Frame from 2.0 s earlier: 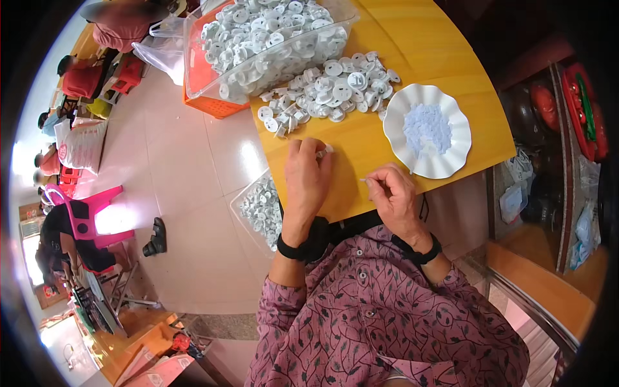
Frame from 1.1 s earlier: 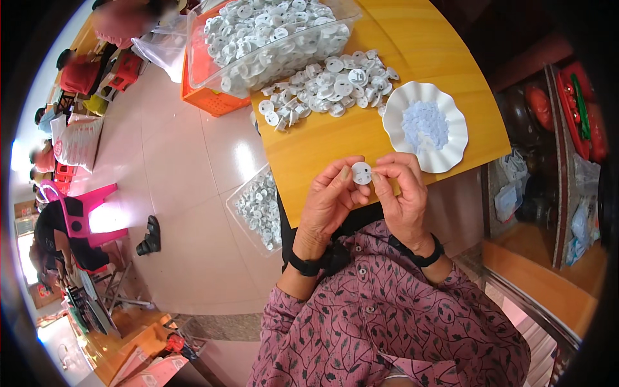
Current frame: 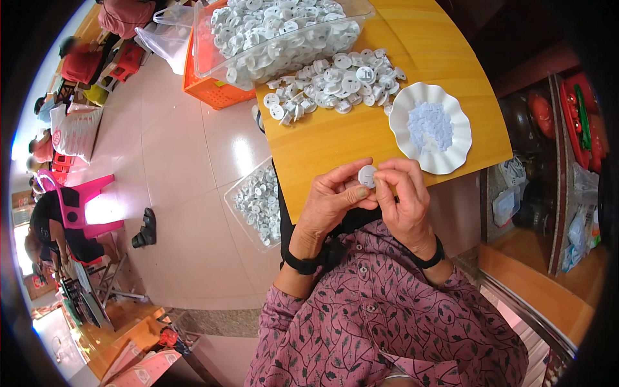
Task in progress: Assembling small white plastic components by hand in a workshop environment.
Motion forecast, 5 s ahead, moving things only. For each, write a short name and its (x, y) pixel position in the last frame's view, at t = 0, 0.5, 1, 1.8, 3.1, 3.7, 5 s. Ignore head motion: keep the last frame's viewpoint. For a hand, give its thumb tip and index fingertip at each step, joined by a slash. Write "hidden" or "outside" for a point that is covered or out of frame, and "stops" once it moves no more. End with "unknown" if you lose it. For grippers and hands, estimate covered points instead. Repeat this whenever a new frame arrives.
round white plastic disc: (368, 176) (367, 178) (366, 179) (364, 182) (363, 182) (351, 143) hidden
left hand: (363, 189)/(367, 160) (367, 193)/(369, 164) (368, 192)/(370, 168) (365, 196)/(368, 171) (363, 192)/(365, 172) (349, 146)/(352, 135) (379, 171)/(380, 172)
right hand: (380, 178)/(382, 173) (378, 181)/(380, 176) (377, 182)/(381, 178) (374, 186)/(378, 179) (376, 182)/(376, 177) (393, 182)/(391, 175) (404, 175)/(408, 172)

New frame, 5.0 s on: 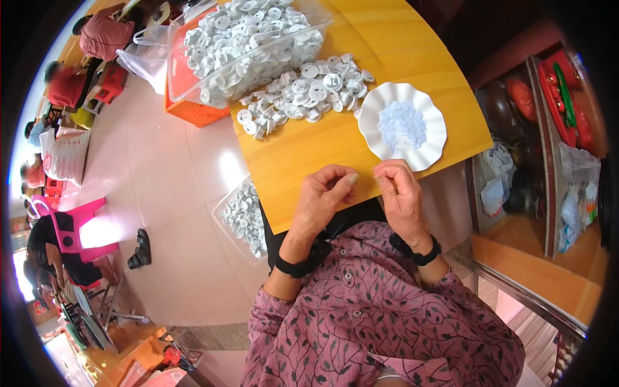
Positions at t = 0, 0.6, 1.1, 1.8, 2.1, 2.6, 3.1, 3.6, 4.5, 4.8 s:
round white plastic disc: hidden hidden hidden hidden hidden (334, 162) (339, 170) (341, 173) (335, 175) (336, 177)
tiny white plastic pin: (375, 176) (348, 184) (347, 171) (351, 176) (351, 175) (353, 172) (350, 173) (348, 173) hidden hidden
left hand: (353, 175)/(355, 176) (340, 175)/(345, 189) (337, 168)/(344, 173) (321, 104)/(311, 87) (322, 104)/(316, 97) (337, 161)/(333, 149) (339, 183)/(338, 158) (341, 186)/(338, 162) stops
right hand: (379, 176)/(382, 173) (354, 183)/(361, 179) (352, 177)/(354, 176) (358, 177)/(359, 180) (360, 176)/(361, 179) (360, 175)/(363, 175) (353, 177)/(357, 173) (351, 177)/(356, 173) (346, 181)/(349, 177) (348, 181)/(350, 177)

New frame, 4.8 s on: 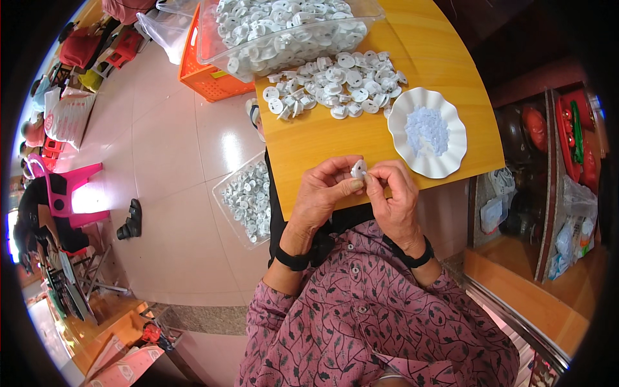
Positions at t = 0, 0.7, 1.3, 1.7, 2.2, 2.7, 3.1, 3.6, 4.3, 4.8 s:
round white plastic disc: hidden hidden hidden hidden (340, 121) (347, 147) (348, 155) stops
tiny white plastic pin: hidden hidden hidden hidden hidden hidden hidden (392, 172) (372, 178) (373, 177)
left hand: (359, 182)/(360, 159) (359, 178)/(360, 157) (294, 3)/(302, 13) (331, 103)/(328, 100) (346, 129)/(340, 116) (349, 149)/(344, 140) (350, 159)/(349, 147) (350, 162)/(349, 148) (366, 178)/(365, 173) (366, 178)/(366, 173)
right hand: (370, 176)/(374, 173) (373, 175)/(377, 172) (399, 181)/(401, 178) (406, 170)/(417, 155) (413, 175)/(419, 165) (410, 174)/(415, 165) (413, 170)/(416, 165) (391, 175)/(400, 162) (377, 180)/(391, 157) (378, 180)/(387, 159)

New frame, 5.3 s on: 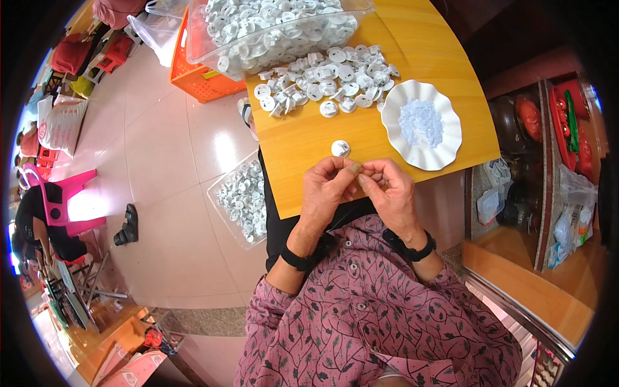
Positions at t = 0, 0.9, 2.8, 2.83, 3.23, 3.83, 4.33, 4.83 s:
round white plastic disc: (340, 148) (340, 148) (340, 148) (341, 149) (343, 150) (353, 163) stops
tiny white plastic pin: (360, 169) (368, 170) (369, 171) (372, 170) (380, 172) (369, 168) (364, 166) hidden
left hand: (354, 165)/(357, 168) (351, 167)/(359, 176) (346, 161)/(343, 160) (344, 158)/(339, 154) (342, 157)/(339, 141) (338, 165)/(349, 153) (342, 170)/(351, 152) (344, 172)/(350, 152)
right hand: (362, 176)/(366, 167) (369, 175)/(372, 178) (370, 176)/(369, 170) (372, 176)/(371, 170) (381, 174)/(379, 168) (375, 172)/(374, 164) (367, 170)/(366, 165) (366, 171)/(366, 166)

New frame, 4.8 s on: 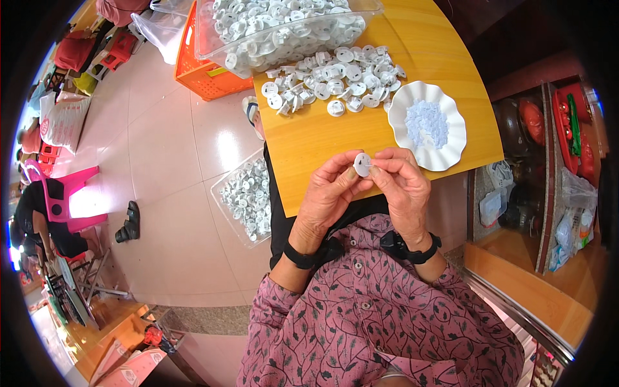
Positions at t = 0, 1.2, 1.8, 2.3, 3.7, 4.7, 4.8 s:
round white plastic disc: (336, 108) (336, 108) (336, 108) (336, 108) (334, 110) (339, 142) (339, 142)
left hand: (351, 171)/(357, 152) (354, 172)/(359, 154) (354, 171)/(359, 155) (353, 168)/(357, 152) (340, 117)/(334, 105) (340, 147)/(337, 136) (340, 147)/(337, 137)
right hand: (374, 170)/(373, 165) (376, 170)/(378, 166) (376, 169)/(377, 166) (376, 167)/(376, 164) (386, 167)/(387, 164) (385, 196)/(383, 183) (385, 196)/(384, 185)

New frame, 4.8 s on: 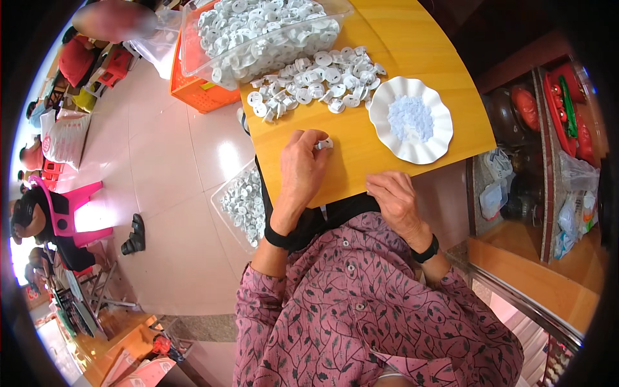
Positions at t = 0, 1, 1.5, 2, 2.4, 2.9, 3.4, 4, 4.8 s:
round white plastic disc: (324, 144) (338, 160) (338, 160) (338, 160) (339, 163) (341, 164) stops
left hand: (326, 149)/(322, 139) (357, 181)/(350, 181) (347, 171)/(348, 178) (342, 168)/(337, 169) (339, 169)/(334, 154) (329, 166)/(337, 158) unknown
right hand: (374, 193)/(371, 183) (361, 185)/(362, 182) (357, 181)/(356, 173) (357, 178)/(359, 177) (362, 178)/(364, 178) (364, 171)/(368, 168) (357, 172)/(362, 169) (356, 172)/(361, 170) (354, 173)/(356, 169)

